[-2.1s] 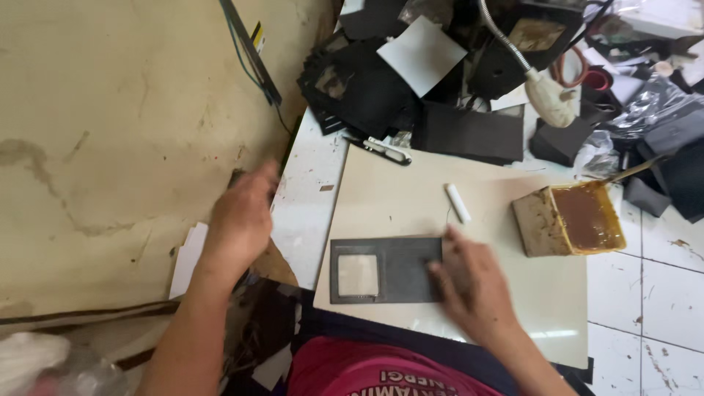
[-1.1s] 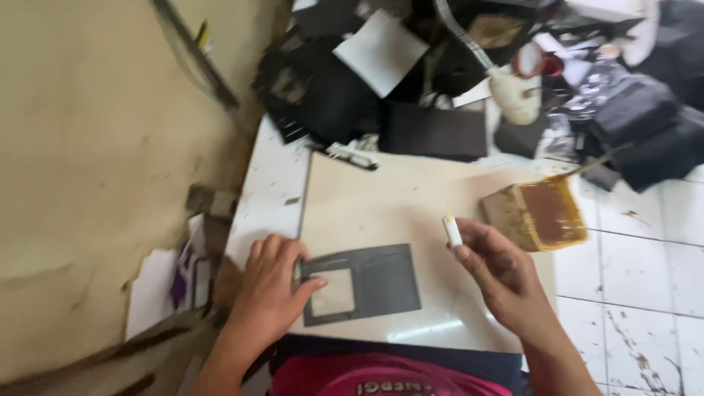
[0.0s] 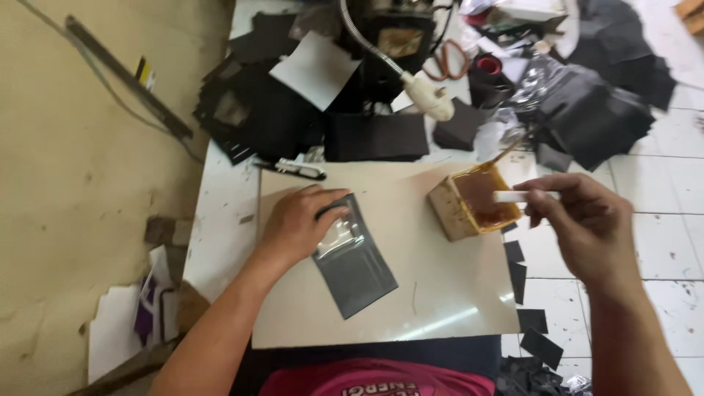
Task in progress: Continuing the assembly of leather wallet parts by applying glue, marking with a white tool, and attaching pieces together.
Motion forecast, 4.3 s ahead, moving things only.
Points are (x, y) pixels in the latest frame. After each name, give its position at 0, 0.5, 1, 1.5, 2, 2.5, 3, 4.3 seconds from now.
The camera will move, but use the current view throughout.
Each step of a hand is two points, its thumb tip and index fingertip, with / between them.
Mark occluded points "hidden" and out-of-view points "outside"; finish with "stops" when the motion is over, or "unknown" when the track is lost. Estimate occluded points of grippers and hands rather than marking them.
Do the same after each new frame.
white stick applicator: (523, 197) (540, 190) (502, 185) (507, 192) (516, 192) (518, 204) (407, 254) (354, 243)
left hand: (347, 216)/(350, 200) (343, 213)/(353, 202) (346, 238)/(336, 199) (349, 242)/(336, 202) (348, 247)/(336, 201) (343, 257)/(334, 203) (344, 276)/(337, 206) (339, 271)/(337, 207)
right hand: (532, 200)/(532, 191) (544, 195)/(549, 182) (506, 190)/(504, 173) (510, 191)/(505, 173) (522, 190)/(516, 171) (522, 205)/(515, 188) (413, 247)/(404, 222) (358, 244)/(352, 233)

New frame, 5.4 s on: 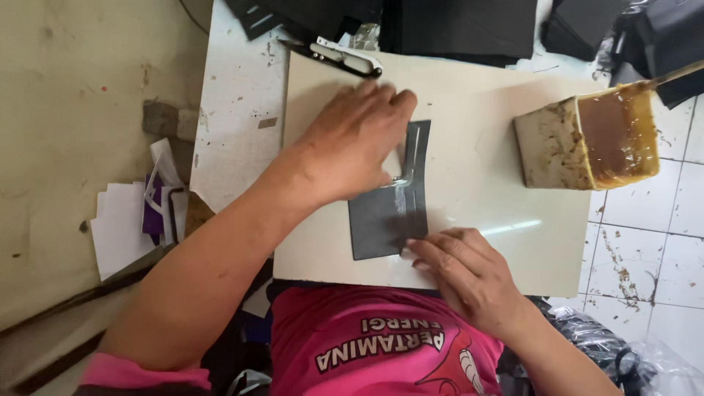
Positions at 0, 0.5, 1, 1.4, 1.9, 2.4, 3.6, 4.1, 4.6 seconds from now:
gray wallet panel with clear window: (389, 192) (376, 207) (370, 209) (367, 212) (372, 208) (372, 210) (396, 207) stops
white stick applicator: (410, 254) (688, 138) (683, 151) (525, 242) (455, 196) (460, 216) (690, 152) (496, 239) (407, 183)
left hand: (380, 181)/(399, 130) (347, 215)/(337, 161) (357, 214)/(344, 177) (360, 220)/(349, 178) (360, 214)/(352, 175) (363, 216)/(354, 176) (378, 224)/(373, 170) stops
right hand: (427, 270)/(414, 251) (701, 138)/(698, 117) (693, 144)/(677, 128) (535, 232)/(524, 214) (459, 193)/(453, 180) (466, 218)/(460, 203) outside/(703, 127) (515, 239)/(516, 223) (414, 184)/(407, 168)

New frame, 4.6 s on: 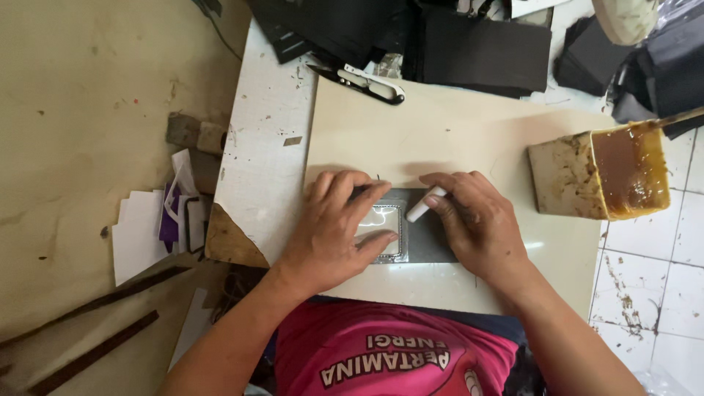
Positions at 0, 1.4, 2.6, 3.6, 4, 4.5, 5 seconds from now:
gray wallet panel with clear window: (408, 225) (398, 243) (394, 240) (409, 252) (412, 232) stops
white stick applicator: (425, 205) (465, 225) (503, 171) (500, 165) stops
small black leather pocket piece: hidden hidden hidden hidden (428, 309) (438, 258) (436, 258)
left hand: (397, 243)/(389, 188) (399, 273)/(353, 254) (383, 250)/(379, 210) (427, 299)/(408, 230) (423, 319)/(417, 315) (417, 263)/(398, 282) (416, 260)/(395, 280)
right hand: (431, 205)/(424, 190) (476, 235)/(477, 213) (526, 218)/(516, 198) unknown

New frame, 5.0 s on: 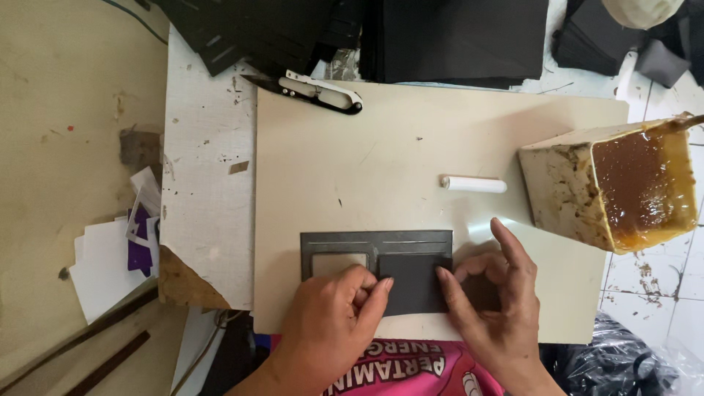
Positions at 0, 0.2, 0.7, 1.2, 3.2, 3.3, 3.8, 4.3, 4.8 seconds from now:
small black leather pocket piece: (414, 284) (413, 282) (412, 283) (413, 283) (408, 224) (414, 235) (405, 274) (419, 264) (410, 290)
left hand: (390, 289)/(369, 312) (391, 290)/(367, 312) (390, 292)/(370, 310) (382, 289)/(359, 306) (376, 223)/(381, 213) (365, 236)/(385, 220) (355, 269)/(391, 259) outside/(468, 314) (270, 350)/(261, 370)
right hand: (446, 282)/(503, 230) (446, 278)/(506, 228) (445, 272)/(517, 221) (443, 272)/(514, 219) (441, 260)/(510, 229) (445, 256)/(522, 206) (379, 305)/(402, 237) (462, 252)/(487, 195) (318, 317)/(312, 220)

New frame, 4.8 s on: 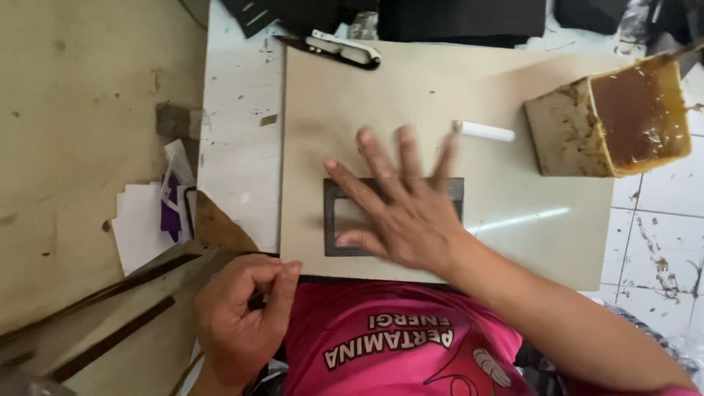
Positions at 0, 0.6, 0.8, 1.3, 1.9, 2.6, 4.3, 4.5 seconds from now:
gray wallet panel with clear window: (393, 217) (374, 228) (380, 221) (392, 221) (403, 234) (410, 197) (394, 185) (390, 189)
white stick applicator: (484, 131) (484, 131) (484, 131) (588, 130) outside (671, 100) hidden (485, 168)
small black leather pocket piece: (418, 221) (398, 237) (412, 231) (427, 232) (437, 237) (397, 229) (384, 223) (381, 227)
left hand: (295, 273)/(287, 292) (331, 236)/(329, 209) (357, 222)/(354, 197) (373, 231)/(359, 180) (359, 253)/(360, 213) (401, 159)/(402, 104) (400, 204)/(394, 121) (402, 208)/(393, 122)
right hand: (336, 254)/(332, 165) (409, 263)/(378, 163) (440, 221)/(437, 184) (491, 149)/(483, 114) outside (676, 115)/(684, 84) outside (500, 181)/(493, 156)

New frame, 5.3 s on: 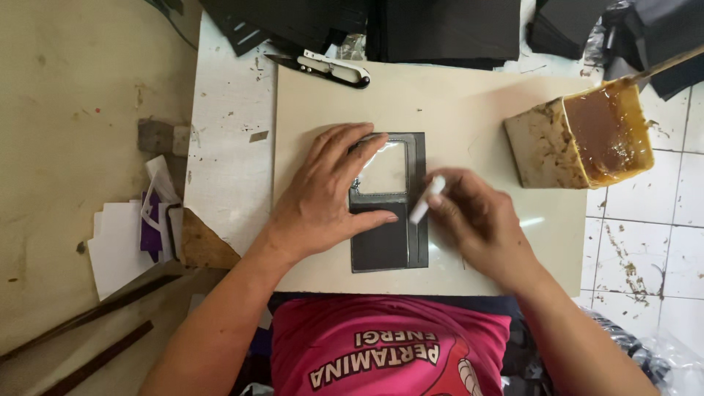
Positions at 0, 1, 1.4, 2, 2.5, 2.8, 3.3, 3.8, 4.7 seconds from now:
white stick applicator: (427, 199) (427, 224) (426, 263) (422, 241) (428, 266) (427, 269) (427, 204) (426, 254) (617, 234)
left hand: (395, 224)/(386, 143) (394, 224)/(384, 144) (395, 223)/(385, 145) (394, 223)/(386, 144) (395, 224)/(386, 145) (395, 224)/(385, 144) (394, 225)/(387, 146) (396, 225)/(385, 145) (396, 198)/(405, 116)
right hand: (433, 207)/(426, 191) (432, 233)/(420, 228) (433, 272)/(424, 262) (431, 255)/(423, 243) (436, 277)/(428, 261) (432, 284)/(427, 265) (435, 216)/(431, 203) (434, 267)/(427, 247) (606, 244)/(625, 227)

